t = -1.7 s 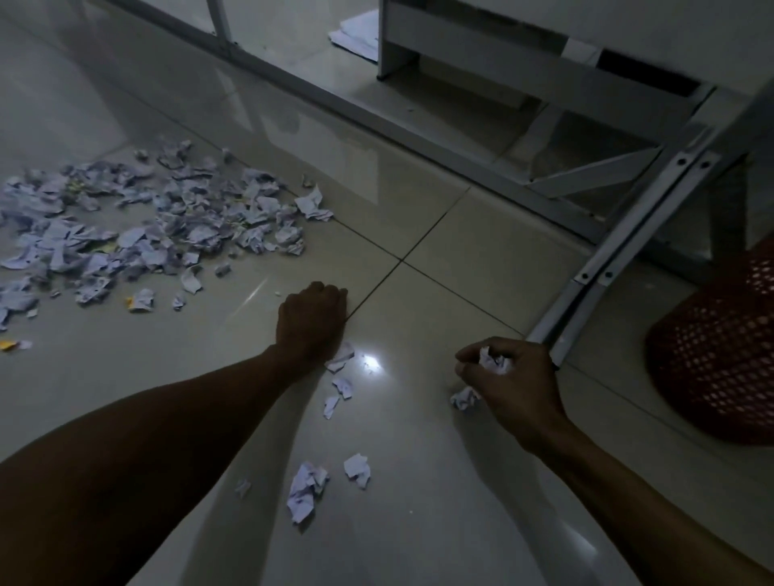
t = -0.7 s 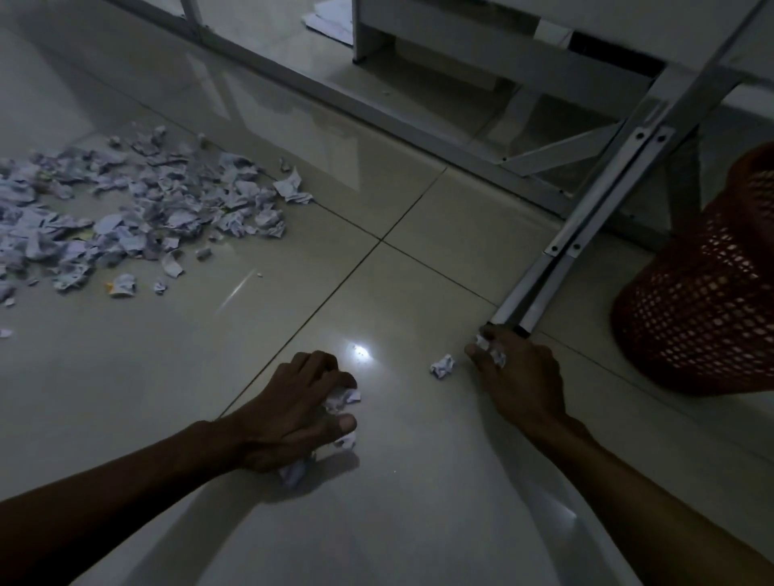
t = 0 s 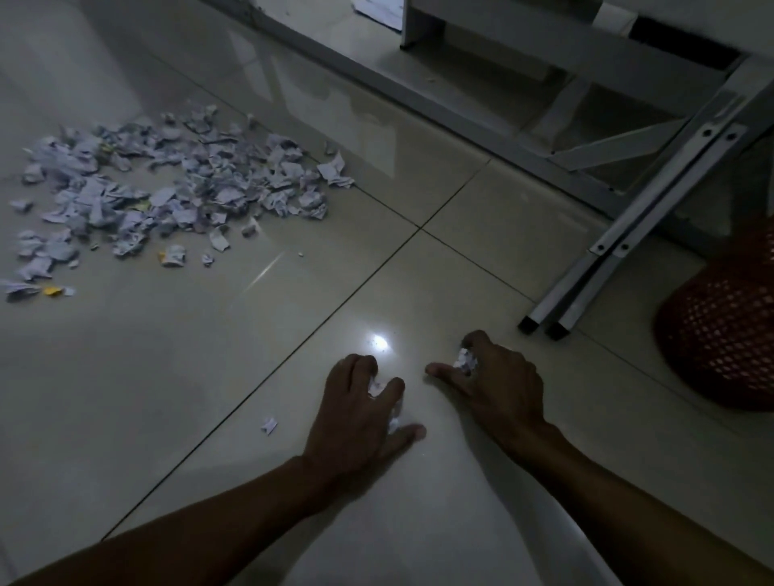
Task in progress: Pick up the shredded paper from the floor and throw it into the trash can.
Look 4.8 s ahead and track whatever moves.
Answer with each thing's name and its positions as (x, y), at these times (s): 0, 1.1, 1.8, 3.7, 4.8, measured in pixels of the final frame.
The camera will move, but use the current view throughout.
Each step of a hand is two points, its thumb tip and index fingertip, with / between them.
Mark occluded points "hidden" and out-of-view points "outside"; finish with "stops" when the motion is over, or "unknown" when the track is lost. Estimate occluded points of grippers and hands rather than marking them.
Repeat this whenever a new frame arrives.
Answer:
small wad of white paper scraps: (466, 360) (509, 363) (475, 351) hidden hidden
left hand: (425, 419)/(388, 400) (260, 385)/(241, 395) (275, 395)/(257, 416) outside (45, 91)/(55, 102)
right hand: (427, 363)/(461, 350) (497, 347)/(501, 355) (446, 349)/(448, 359) outside (139, 132)/(160, 90)

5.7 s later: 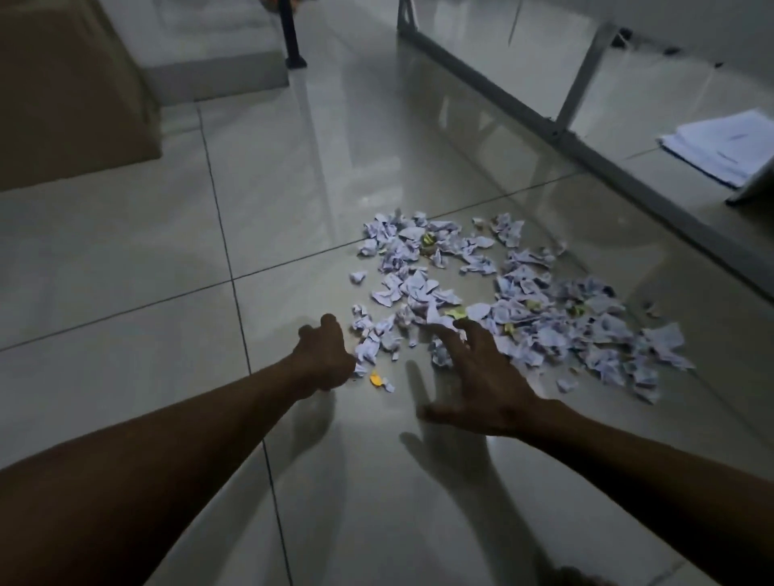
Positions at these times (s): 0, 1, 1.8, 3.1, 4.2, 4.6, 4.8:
pile of shredded paper: (508, 302) (508, 298) (509, 297) (523, 287) (513, 298) (496, 306) (495, 317)
left hand: (342, 360)/(330, 328) (419, 340)/(409, 337) (380, 359)/(359, 347) (417, 275)/(395, 257) (476, 283)/(478, 273) (505, 208)/(503, 195) (522, 228)/(519, 231)
right hand: (414, 415)/(428, 320) (396, 351)/(396, 291) (417, 338)/(424, 335) (502, 260)/(529, 263) (519, 264)/(540, 273) (549, 258)/(562, 273) (573, 266)/(593, 277)

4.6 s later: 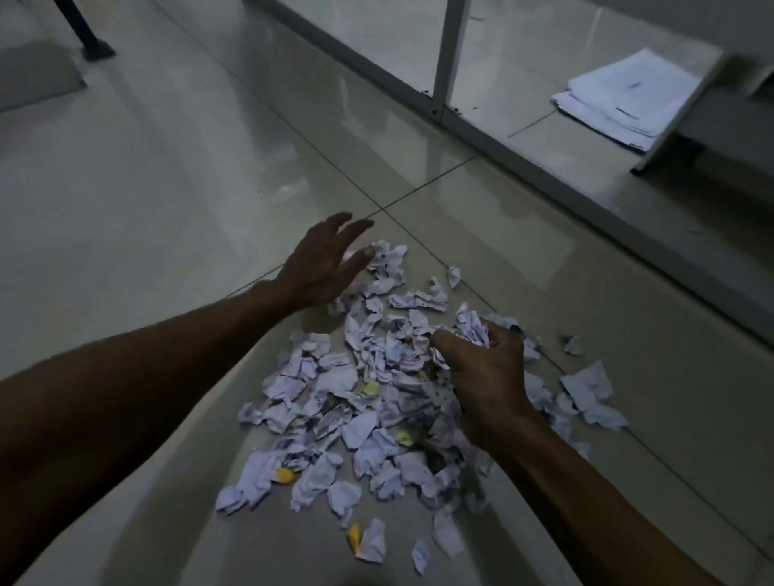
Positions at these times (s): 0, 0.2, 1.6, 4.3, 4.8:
pile of shredded paper: (381, 387) (385, 396) (420, 415) hidden hidden
left hand: (368, 246)/(368, 221) (400, 265)/(404, 259) (444, 452)/(408, 353) unknown
right hand: (425, 331)/(444, 355) (458, 340)/(485, 358) (459, 362)/(459, 373) unknown

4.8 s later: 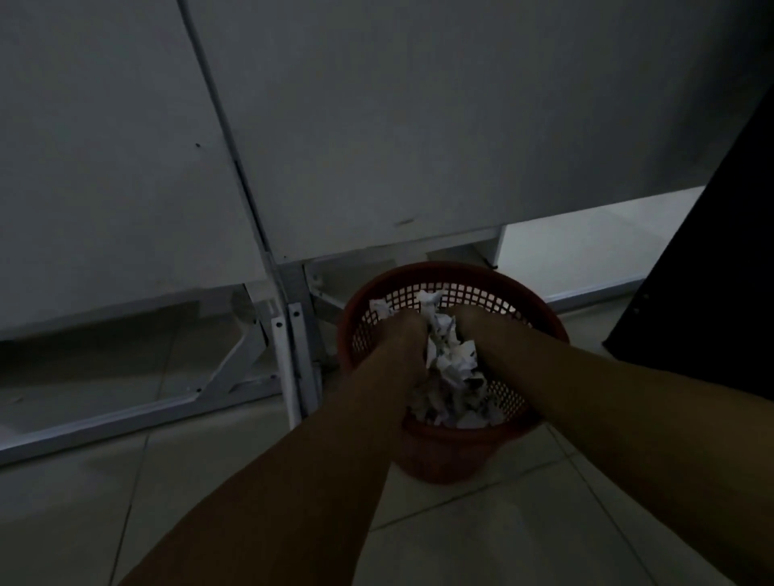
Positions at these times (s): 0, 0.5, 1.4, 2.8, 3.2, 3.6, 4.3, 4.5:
pile of shredded paper: (453, 355) (453, 383) hidden hidden hidden hidden hidden hidden

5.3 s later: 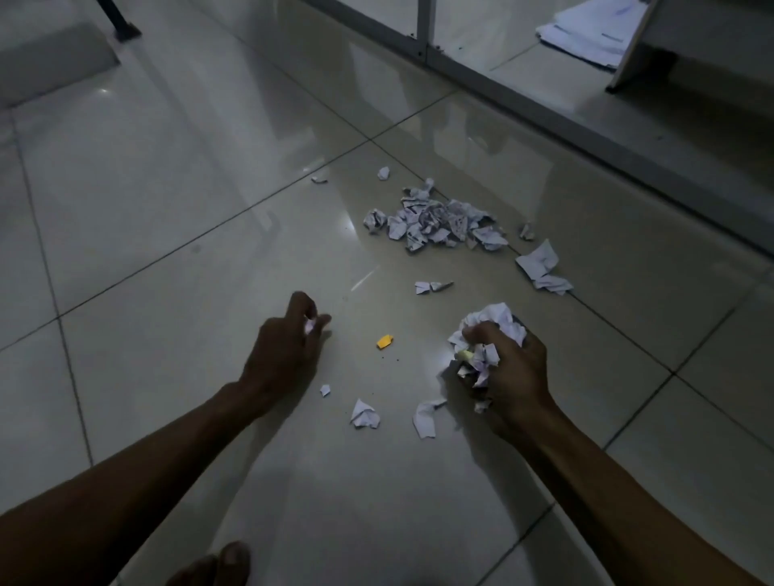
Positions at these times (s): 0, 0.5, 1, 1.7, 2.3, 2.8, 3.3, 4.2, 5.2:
handful of shredded paper: (486, 338) (477, 364) (486, 377) (482, 376) (486, 369) (483, 372) (497, 373) stops
crumpled white paper scrap: (310, 325) (305, 346) (300, 369) (289, 346) hidden hidden hidden (339, 345) hidden
yellow paper scrap: (385, 342) (385, 342) (385, 342) (385, 342) (385, 342) (385, 342) (382, 334) (375, 318) hidden
left hand: (322, 319)/(312, 318) (334, 386)/(313, 398) (307, 348)/(290, 365) (307, 327)/(302, 331) (290, 316)/(284, 328) (301, 329)/(294, 337) (385, 349)/(385, 345) (374, 319)/(365, 322) (350, 379)/(350, 386)
right hand: (465, 334)/(481, 338) (456, 348)/(464, 355) (465, 360)/(475, 370) (461, 352)/(478, 374) (463, 349)/(473, 365) (464, 350)/(481, 373) (474, 349)/(494, 367) (479, 353)/(492, 371) (481, 351)/(497, 370)

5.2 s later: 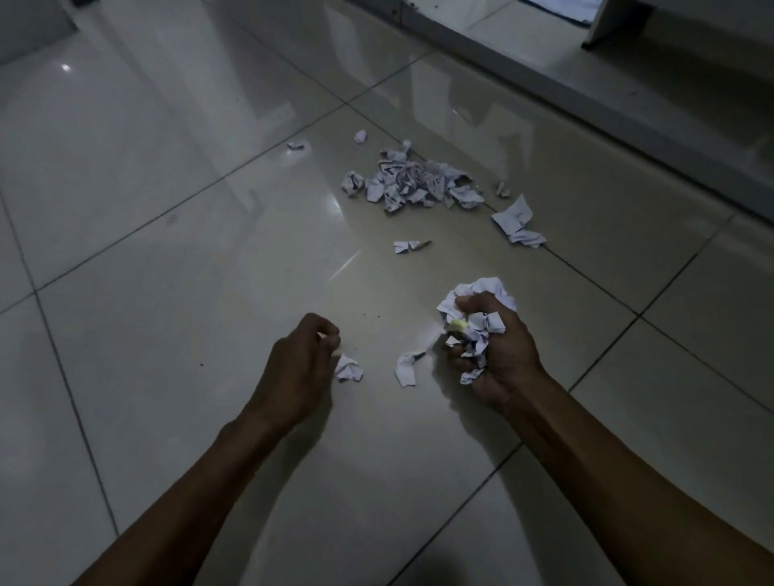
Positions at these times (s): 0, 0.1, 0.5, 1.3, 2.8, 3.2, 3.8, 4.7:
handful of shredded paper: (474, 318) (478, 318) (498, 323) (725, 369) outside outside hidden hidden
curved white paper strip: (406, 369) (406, 369) (406, 369) (586, 319) hidden hidden hidden hidden
left hand: (331, 333)/(332, 339) (346, 361)/(348, 351) (368, 361)/(351, 377) (582, 307)/(568, 361) unknown
right hand: (456, 299)/(471, 314) (459, 299)/(474, 314) (480, 304)/(500, 322) (710, 339)/(723, 369) outside outside outside (455, 210)/(530, 161)

